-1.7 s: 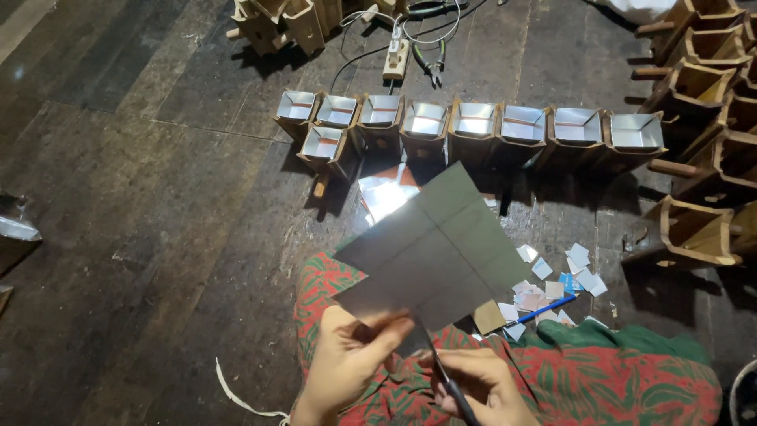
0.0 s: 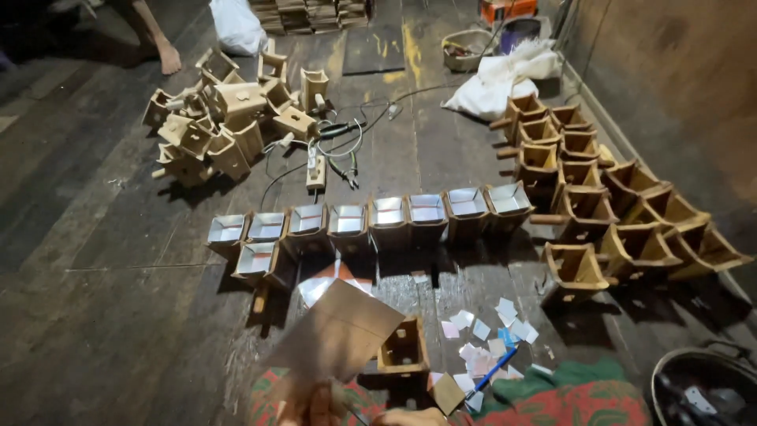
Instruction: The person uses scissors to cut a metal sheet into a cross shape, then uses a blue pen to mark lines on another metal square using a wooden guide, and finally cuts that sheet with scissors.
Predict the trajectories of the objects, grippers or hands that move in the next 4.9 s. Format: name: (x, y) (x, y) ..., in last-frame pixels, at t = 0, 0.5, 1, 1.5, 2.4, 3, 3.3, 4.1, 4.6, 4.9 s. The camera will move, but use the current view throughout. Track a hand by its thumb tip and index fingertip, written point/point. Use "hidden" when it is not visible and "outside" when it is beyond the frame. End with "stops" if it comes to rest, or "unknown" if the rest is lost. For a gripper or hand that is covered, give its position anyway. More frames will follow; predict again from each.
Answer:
metal sheet with notched corners: hidden (323, 334) (384, 347) (358, 337) (367, 345) (359, 347) (358, 356) (367, 369) (368, 340) (389, 337)
black-handled scissors: (357, 414) (508, 403) (458, 425) outside (434, 424) outside outside outside outside outside
right hand: outside/(376, 423) (508, 420)/(496, 378) outside/(442, 402) outside/(428, 407) outside outside outside outside outside outside

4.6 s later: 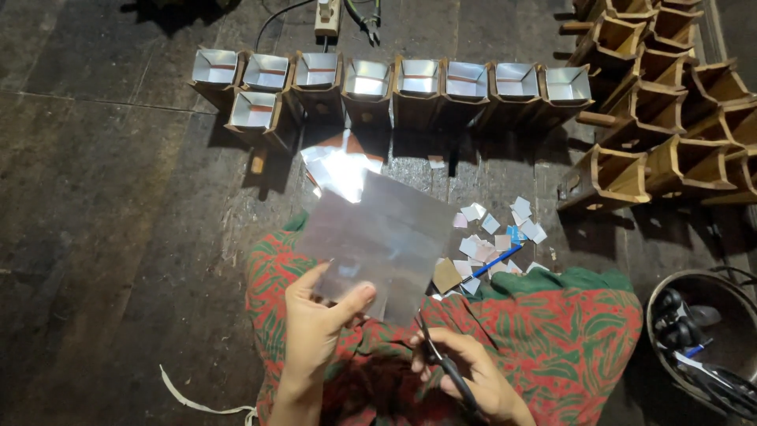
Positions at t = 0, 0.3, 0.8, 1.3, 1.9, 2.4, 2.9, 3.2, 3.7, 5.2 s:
metal sheet with notched corners: (378, 244) (405, 246) (411, 245) (408, 244) (409, 251) (416, 259) (384, 232) (395, 249) (399, 245) (366, 262)
black-handled scissors: (442, 359) (431, 353) (431, 355) (427, 356) (424, 358) (428, 352) (427, 355) (431, 327) (473, 321) (424, 352)
left hand: (371, 288)/(346, 264) (380, 290)/(376, 283) (395, 303)/(370, 329) (394, 300)/(376, 323) (392, 307)/(391, 310) (401, 312)/(396, 317) (381, 279)/(389, 295) (405, 296)/(420, 302) (382, 291)/(387, 310) (387, 295)/(393, 299)
right hand: (443, 381)/(414, 342) (432, 377)/(412, 341) (429, 380)/(409, 345) (419, 374)/(400, 338) (421, 372)/(409, 337) (421, 371)/(413, 335) (422, 374)/(418, 332) (436, 328)/(432, 311) (465, 331)/(456, 299) (416, 370)/(403, 341)

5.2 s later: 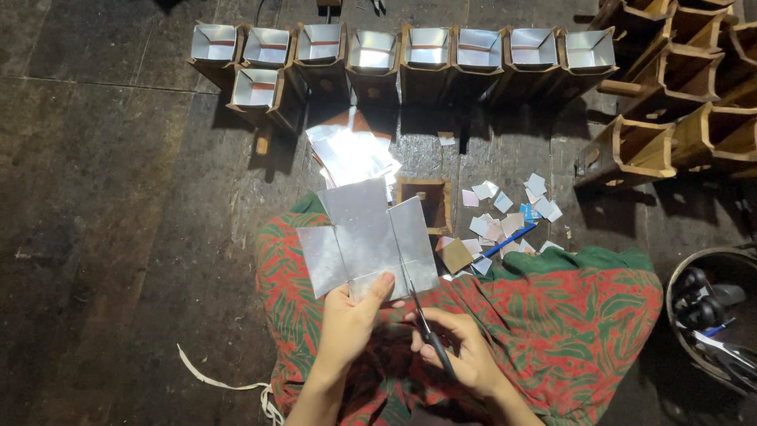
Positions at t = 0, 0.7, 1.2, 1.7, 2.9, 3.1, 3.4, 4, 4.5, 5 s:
metal sheet with notched corners: (368, 241) (367, 242) (364, 241) (375, 247) (382, 243) (387, 238) (407, 233) (412, 239) (411, 241) (417, 247)
black-handled scissors: (427, 331) (427, 331) (426, 326) (432, 332) (449, 329) (437, 338) (432, 338) stops
left hand: (389, 275)/(396, 278) (388, 276)/(393, 286) (387, 276)/(392, 289) (396, 286)/(394, 306) (379, 285)/(372, 277) (378, 282)/(366, 267) (390, 284)/(370, 286) (391, 295)/(365, 312) (390, 294)/(383, 305) (395, 298)/(396, 297)
right hand: (419, 349)/(406, 320) (420, 351)/(405, 322) (421, 346)/(406, 317) (424, 348)/(414, 319) (442, 346)/(426, 318) (431, 353)/(420, 323) (430, 361)/(411, 334) (434, 370)/(409, 338) (427, 364)/(404, 330) (419, 362)/(402, 331)

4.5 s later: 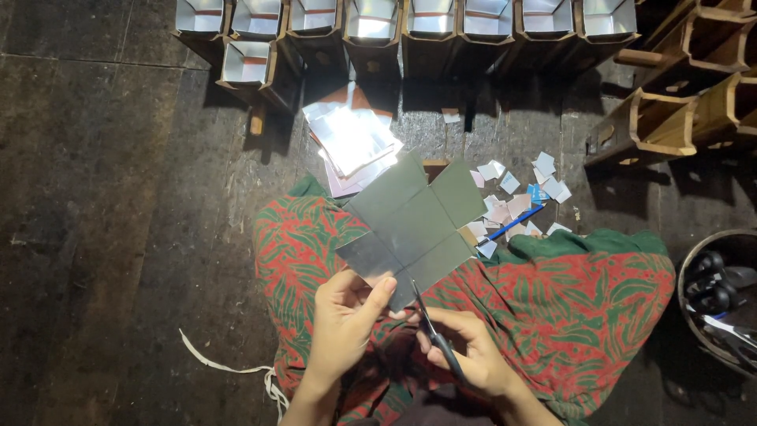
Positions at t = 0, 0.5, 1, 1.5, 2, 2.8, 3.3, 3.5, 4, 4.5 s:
metal sheet with notched corners: (413, 227) (419, 234) (422, 233) (386, 205) (435, 227) (279, 215) (356, 210) (374, 216) (404, 223) (408, 225)
black-handled scissors: (432, 331) (435, 332) (439, 323) (440, 329) (437, 288) (466, 206) (492, 136) (481, 141) (513, 230) (525, 232)
square wooden holder with peg handle: (434, 168) (434, 168) (434, 168) (434, 168) (434, 168) (427, 209) (453, 141) (447, 142) (435, 143) (435, 143)
small square wooden guide block: (468, 235) (468, 235) (468, 235) (468, 235) (468, 235) (468, 235) (468, 235) (468, 235) (468, 235) (456, 276)
left hand: (391, 282)/(384, 294) (396, 287)/(397, 286) (400, 290)/(395, 291) (385, 258)/(381, 279) (415, 265)/(404, 289) (298, 247)/(282, 253) (343, 243)/(317, 239) (346, 241)/(321, 231) (375, 226)/(375, 221) (383, 244)/(382, 237)
right hand: (429, 354)/(406, 318) (420, 351)/(403, 320) (428, 344)/(418, 307) (424, 338)/(422, 306) (446, 288)/(437, 275) (448, 209)/(462, 201) (473, 151)/(483, 145) (464, 150)/(476, 139) (513, 222)/(531, 214) (452, 258)/(463, 239)

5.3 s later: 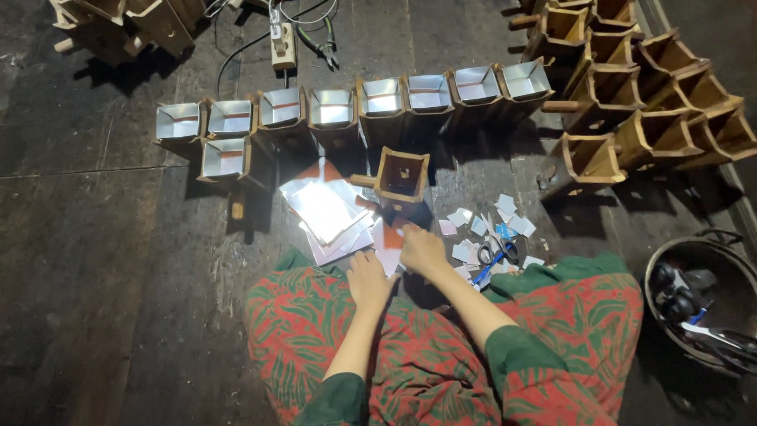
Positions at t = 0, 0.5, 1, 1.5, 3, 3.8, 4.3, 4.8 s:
metal sheet with notched corners: (390, 248) (404, 259) (404, 267) (406, 268) (404, 272) (406, 267) (412, 271) (412, 271)
small square wooden guide block: (406, 252) (404, 261) (405, 270) (406, 264) (404, 267) (396, 263) (410, 269) (412, 269)
left hand: (396, 279)/(371, 259) (398, 281)/(383, 267) (399, 288)/(390, 257) (410, 280)/(398, 250) (408, 273)/(391, 252) (400, 272)/(380, 255) (416, 283)/(404, 257) (416, 283)/(405, 257)
right hand: (406, 249)/(407, 240) (433, 254)/(442, 232) (421, 254)/(426, 246) (431, 250)/(426, 249) (422, 253)/(416, 245) (430, 252)/(426, 244) stops

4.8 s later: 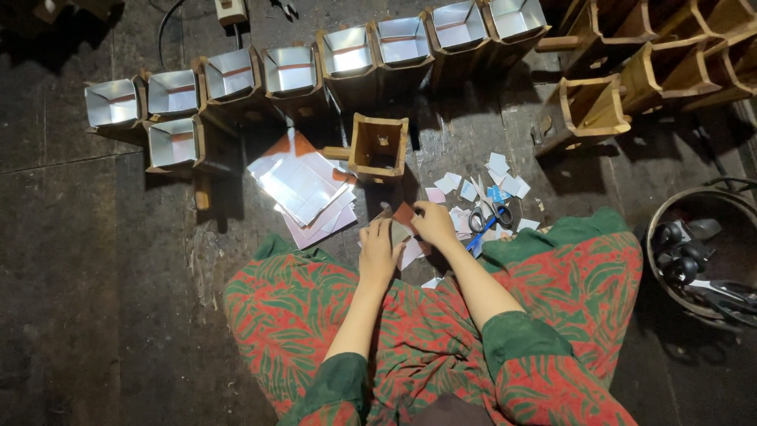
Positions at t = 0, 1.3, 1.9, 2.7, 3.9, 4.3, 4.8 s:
metal sheet with notched corners: (400, 234) (393, 237) (401, 247) (401, 247) (406, 252) stops
small square wooden guide block: (399, 233) (389, 234) (398, 248) (398, 247) (406, 256) stops
left hand: (404, 247)/(390, 221) (368, 244)/(360, 234) (402, 262)/(385, 235) (401, 262)/(386, 235) (409, 272)/(390, 252) (412, 274)/(395, 246) (410, 271)/(395, 247)
right hand: (415, 217)/(413, 206) (420, 227)/(421, 217) (422, 228)/(416, 225) (420, 230)/(415, 227) (421, 225)/(417, 220) (417, 227)/(414, 220) (409, 238)/(402, 234)

